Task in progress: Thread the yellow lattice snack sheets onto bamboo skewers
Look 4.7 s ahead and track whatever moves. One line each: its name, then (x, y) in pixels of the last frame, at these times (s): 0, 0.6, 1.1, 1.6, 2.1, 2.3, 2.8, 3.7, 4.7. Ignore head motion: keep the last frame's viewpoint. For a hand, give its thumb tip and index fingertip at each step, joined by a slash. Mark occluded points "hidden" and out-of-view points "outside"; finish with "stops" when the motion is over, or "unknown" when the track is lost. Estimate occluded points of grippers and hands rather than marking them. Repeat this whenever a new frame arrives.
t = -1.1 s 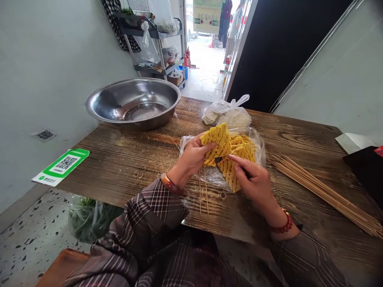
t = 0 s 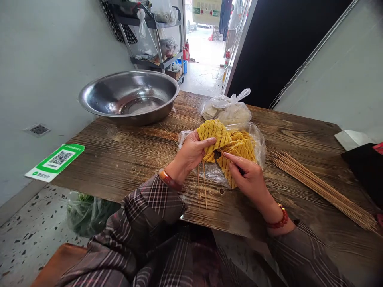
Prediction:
yellow lattice snack sheet: (214, 134) (212, 133) (215, 133) (217, 134) (219, 136) (219, 136) (221, 138) (222, 140) (218, 141)
left hand: (219, 141)/(217, 130) (219, 139)/(216, 129) (223, 144)/(220, 129) (227, 149)/(220, 125) (228, 150)/(221, 127) (228, 151)/(220, 128) (230, 150)/(223, 136) (232, 151)/(227, 139) (227, 145)/(224, 138)
right hand: (230, 164)/(220, 154) (231, 165)/(222, 154) (232, 163)/(223, 153) (231, 162)/(222, 153) (230, 162)/(223, 155) (230, 161)/(222, 155) (230, 160)/(224, 158) (229, 159)/(226, 163) (227, 161)/(224, 163)

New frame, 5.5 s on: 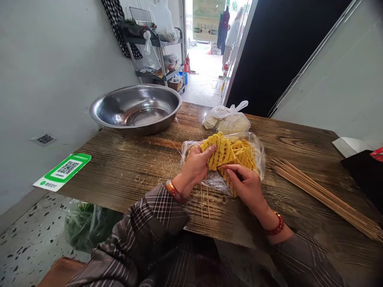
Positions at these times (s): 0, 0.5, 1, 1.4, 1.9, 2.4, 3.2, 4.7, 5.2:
left hand: (221, 146)/(220, 142) (227, 151)/(225, 145) (225, 150)/(223, 143) (224, 149)/(221, 142) (225, 150)/(224, 143) (227, 153)/(227, 146) (218, 144)/(217, 139) (216, 143)/(220, 139) (219, 145)/(223, 144)

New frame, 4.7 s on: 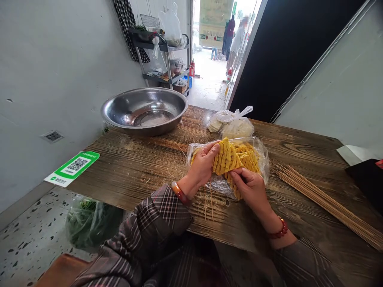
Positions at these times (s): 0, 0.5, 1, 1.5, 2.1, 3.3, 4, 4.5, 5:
yellow lattice snack sheet: (224, 156) (226, 157) (223, 154) (234, 146) (213, 161) (205, 159) (209, 159) (211, 157) (207, 158)
bamboo skewer: (230, 171) (232, 171) (228, 168) (242, 162) (228, 174) (210, 179) (208, 200) stops
clear plastic bag of snack sheets: (238, 166) (238, 166) (238, 166) (238, 166) (230, 167) stops
left hand: (223, 146)/(226, 142) (225, 148)/(228, 147) (221, 143)/(223, 145) (209, 133)/(211, 129) (198, 147)/(199, 149) (202, 144)/(202, 133) (205, 145)/(205, 134) (205, 145)/(204, 133) (203, 141)/(202, 133)
right hand: (231, 173)/(229, 177) (231, 172)/(228, 176) (230, 174)/(226, 171) (246, 169)/(241, 163) (233, 179)/(228, 175) (209, 172)/(211, 166) (207, 178)/(203, 170) (206, 171)/(201, 166) (204, 175)/(198, 170)

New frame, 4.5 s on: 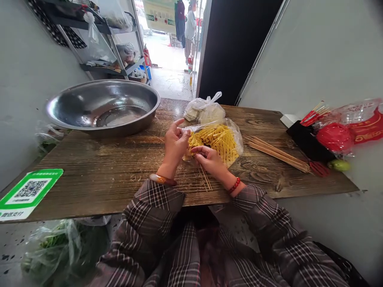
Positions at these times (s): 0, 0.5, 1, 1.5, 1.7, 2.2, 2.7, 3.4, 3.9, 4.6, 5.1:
yellow lattice snack sheet: hidden hidden (220, 136) (220, 136) (220, 136) (220, 136) (220, 136) (220, 138) (223, 138) (230, 136) (220, 132)
bamboo skewer: hidden hidden hidden hidden hidden (244, 127) (244, 123) (239, 128) (233, 132) (240, 126) (246, 121)
left hand: (189, 131)/(185, 121) (187, 129)/(184, 122) (187, 128)/(183, 122) (186, 130)/(181, 123) (186, 130)/(180, 121) (191, 133)/(188, 124) (216, 148)/(211, 147) (212, 151)/(212, 150) (220, 147)/(219, 147) (230, 133)/(228, 131) (223, 130)/(222, 128)
right hand: (195, 155)/(189, 152) (193, 160)/(186, 158) (205, 152)/(201, 151) (254, 138)/(250, 138) (245, 139)/(243, 139) (242, 126)/(240, 127) (245, 124)/(241, 127) (239, 130)/(235, 132) (233, 134)/(229, 136) (239, 131)/(236, 132) (246, 128)/(240, 121)

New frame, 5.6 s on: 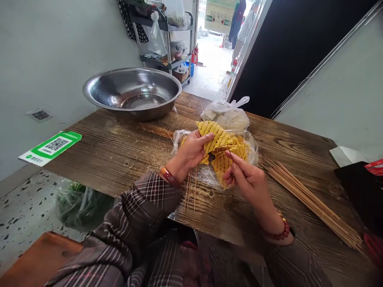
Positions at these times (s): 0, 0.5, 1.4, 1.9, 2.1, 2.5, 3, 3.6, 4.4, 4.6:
yellow lattice snack sheet: (215, 136) (215, 136) (219, 131) (217, 131) (216, 132) (217, 132) (219, 132) (221, 137) (225, 139) (226, 140)
left hand: (217, 136)/(216, 130) (217, 136)/(216, 131) (226, 148)/(220, 129) (226, 147)/(218, 129) (225, 145)/(218, 130) (225, 145)/(220, 127) (227, 147)/(221, 130) (230, 153)/(222, 135) (231, 156)/(224, 137) (233, 157)/(225, 138)
right hand: (231, 167)/(223, 153) (228, 167)/(219, 155) (230, 164)/(221, 154) (228, 164)/(219, 153) (228, 164)/(219, 154) (230, 164)/(221, 154) (230, 164)/(222, 154) (230, 164)/(221, 156) (230, 162)/(222, 162) (230, 161)/(226, 169)

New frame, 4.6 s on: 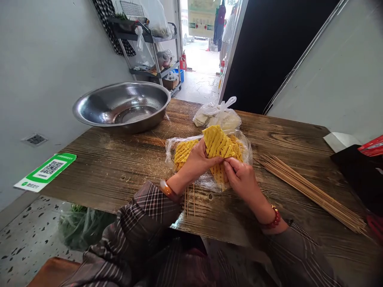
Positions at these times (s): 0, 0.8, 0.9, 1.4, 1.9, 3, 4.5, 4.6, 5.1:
yellow lattice snack sheet: (218, 143) (209, 140) (209, 140) (211, 141) (214, 143) (213, 145) stops
left hand: (226, 159)/(217, 140) (217, 147)/(211, 137) (218, 148)/(212, 138) (220, 150)/(213, 139) (222, 152)/(216, 142) (218, 146)/(216, 142) (221, 148)/(218, 142) (221, 149)/(219, 143) (214, 143)/(214, 138)
right hand: (225, 163)/(221, 172) (222, 165)/(216, 162) (223, 165)/(215, 162) (223, 164)/(216, 162) (223, 164)/(217, 165) (222, 165)/(217, 167) (221, 163)/(224, 179) stops

